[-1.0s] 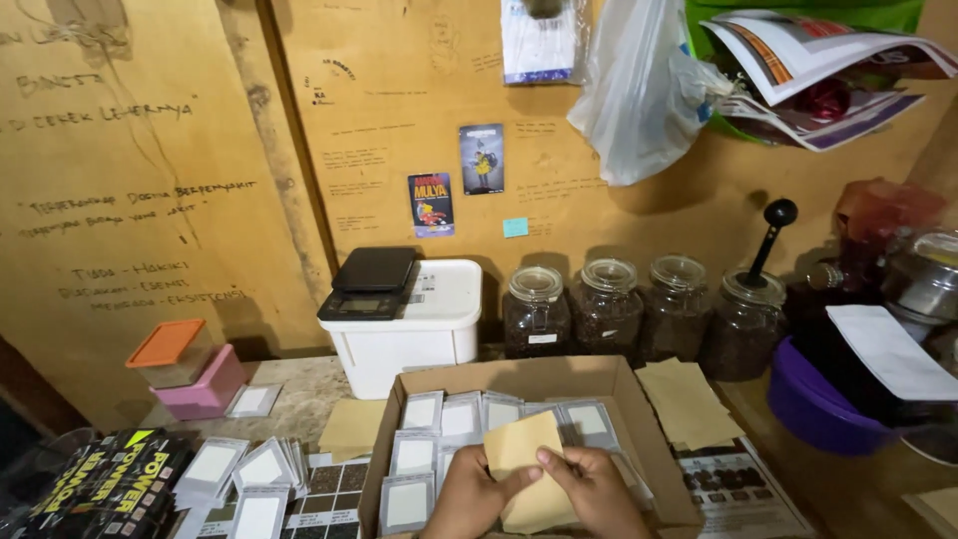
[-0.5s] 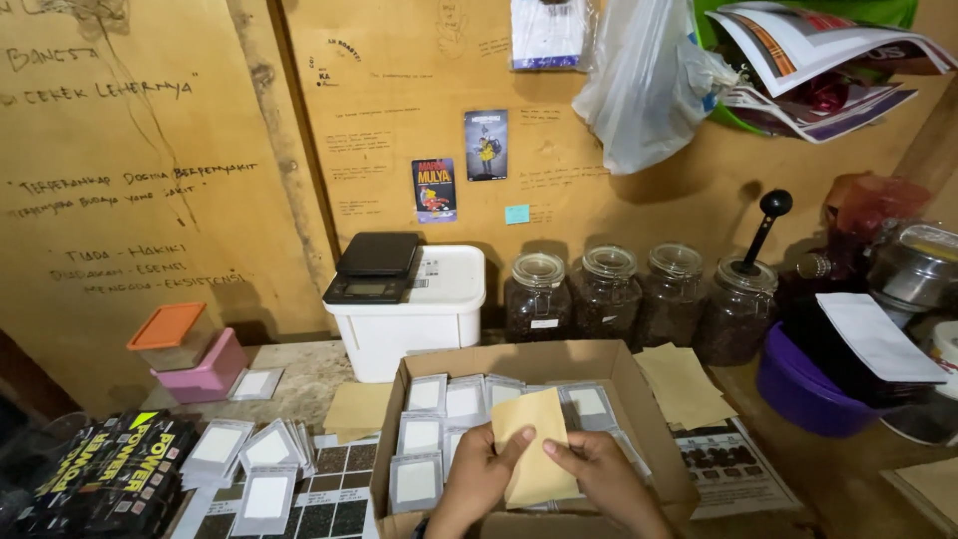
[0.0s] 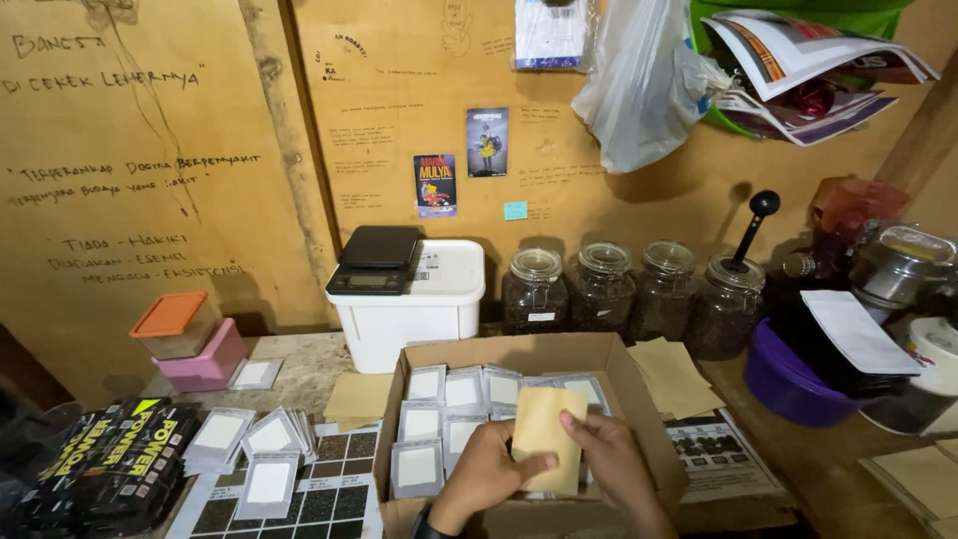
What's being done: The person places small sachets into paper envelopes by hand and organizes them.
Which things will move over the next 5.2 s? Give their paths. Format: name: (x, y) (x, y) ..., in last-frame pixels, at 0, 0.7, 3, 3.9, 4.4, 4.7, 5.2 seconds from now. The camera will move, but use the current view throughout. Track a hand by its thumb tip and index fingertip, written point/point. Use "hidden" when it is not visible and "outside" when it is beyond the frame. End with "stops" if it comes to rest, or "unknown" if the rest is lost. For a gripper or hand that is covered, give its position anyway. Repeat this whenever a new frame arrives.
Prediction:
brown paper envelope: (548, 440) (541, 432) (853, 483) stops
brown paper envelope: (674, 377) (674, 377) (674, 377) (666, 370) (670, 372) (661, 332) (562, 423)
right hand: (561, 415)/(547, 428) (556, 426)/(550, 452) (818, 514)/(836, 493) (672, 391)/(683, 378) (701, 376)/(690, 367) (709, 349)/(702, 338) (605, 400)/(592, 383)

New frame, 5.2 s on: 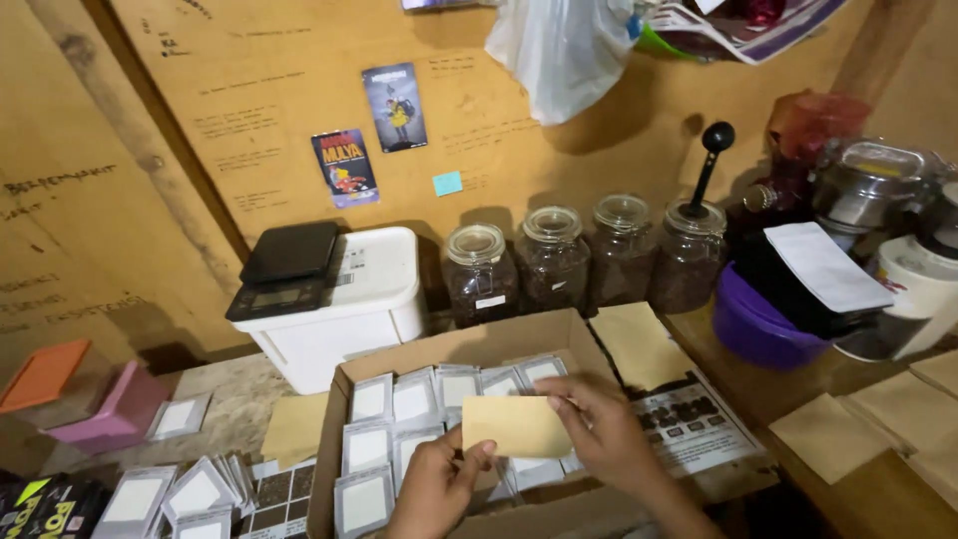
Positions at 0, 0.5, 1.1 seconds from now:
brown paper envelope: (515, 427) (503, 410) (451, 422)
left hand: (489, 443)/(494, 430) (479, 434)/(472, 416) (498, 450)/(476, 463)
right hand: (555, 401)/(539, 382) (531, 423)/(521, 408) (488, 461)/(467, 425)

